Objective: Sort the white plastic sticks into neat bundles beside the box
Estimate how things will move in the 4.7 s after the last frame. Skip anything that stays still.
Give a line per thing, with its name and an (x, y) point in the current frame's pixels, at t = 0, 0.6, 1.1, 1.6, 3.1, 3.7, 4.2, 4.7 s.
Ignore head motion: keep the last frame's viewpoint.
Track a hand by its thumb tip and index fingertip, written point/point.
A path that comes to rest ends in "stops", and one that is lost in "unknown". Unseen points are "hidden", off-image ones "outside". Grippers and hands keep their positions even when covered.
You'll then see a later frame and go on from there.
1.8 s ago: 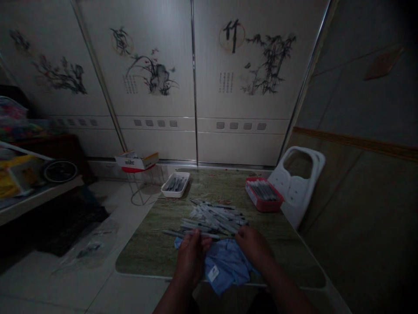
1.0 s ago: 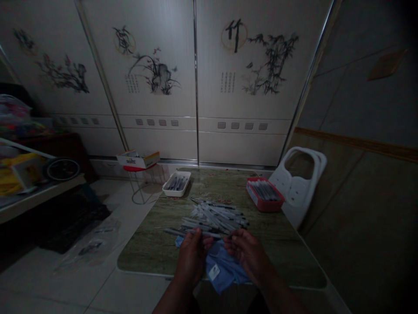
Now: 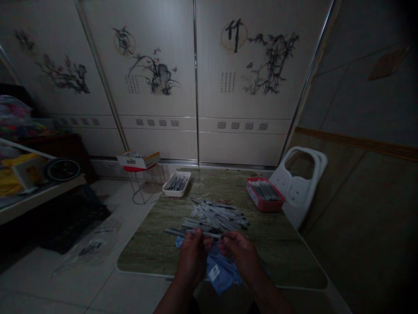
right hand: (225, 237)/(223, 237) (223, 238)/(224, 238) (224, 238)/(224, 239) (225, 233)/(223, 245) (226, 233)/(224, 243) (225, 230)/(223, 242) (224, 232)/(223, 244) (225, 232)/(224, 246)

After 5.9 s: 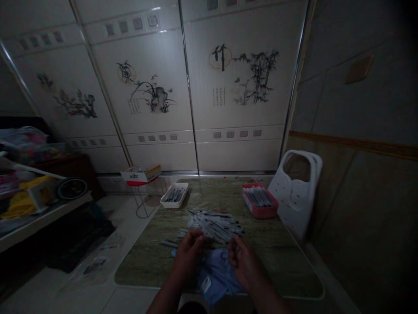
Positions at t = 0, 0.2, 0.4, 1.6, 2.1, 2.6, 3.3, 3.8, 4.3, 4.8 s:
right hand: (235, 236)/(233, 243) (237, 236)/(235, 241) (238, 235)/(236, 240) (230, 238)/(229, 245) (227, 239)/(226, 246) (228, 238)/(224, 245) (227, 238)/(224, 245) (227, 237)/(224, 245) (227, 239)/(224, 245) (222, 242)/(221, 250)

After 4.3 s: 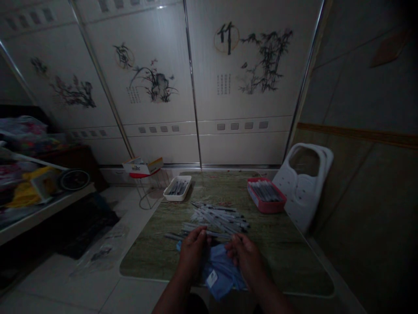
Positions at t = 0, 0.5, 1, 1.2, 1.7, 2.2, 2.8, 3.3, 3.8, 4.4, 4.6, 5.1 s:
translucent white pen with dark grip: (226, 228) (222, 230) (210, 237) (210, 238) (210, 240) (211, 239) (216, 237) (237, 224) hidden hidden hidden (280, 241)
right hand: (235, 235)/(231, 241) (229, 238)/(228, 245) (222, 240)/(219, 253) (218, 243)/(216, 250) (219, 243)/(217, 254) (220, 242)/(218, 252) (223, 240)/(220, 248) (245, 230)/(242, 234) (276, 229)/(280, 234) (288, 229)/(283, 236) (280, 228)/(277, 231) (239, 237)/(239, 238)

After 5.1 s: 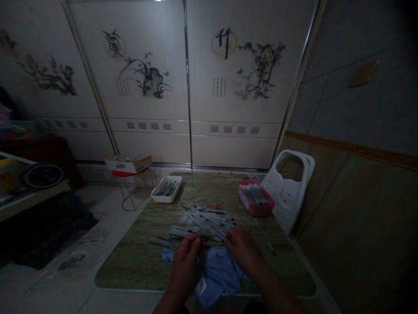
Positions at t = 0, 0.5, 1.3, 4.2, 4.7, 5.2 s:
left hand: (199, 240)/(201, 238) (199, 240)/(201, 239) (195, 240)/(197, 248) (188, 236)/(191, 242) (185, 236)/(188, 243) (186, 237)/(185, 239)
right hand: (230, 241)/(229, 242) (229, 244)/(227, 245) (223, 242)/(221, 243) (224, 252)/(224, 254) (206, 242)/(204, 236) (231, 224)/(231, 227)

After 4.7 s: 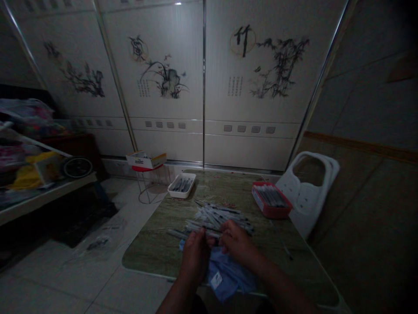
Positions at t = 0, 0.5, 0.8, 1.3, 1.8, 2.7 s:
thin pen refill: hidden hidden hidden (233, 230) (231, 231) (226, 237)
right hand: (223, 237)/(220, 231) (247, 222)/(247, 226) (254, 239)/(252, 240) (239, 239)/(238, 239) (235, 236)/(233, 234) (227, 242)/(227, 240)

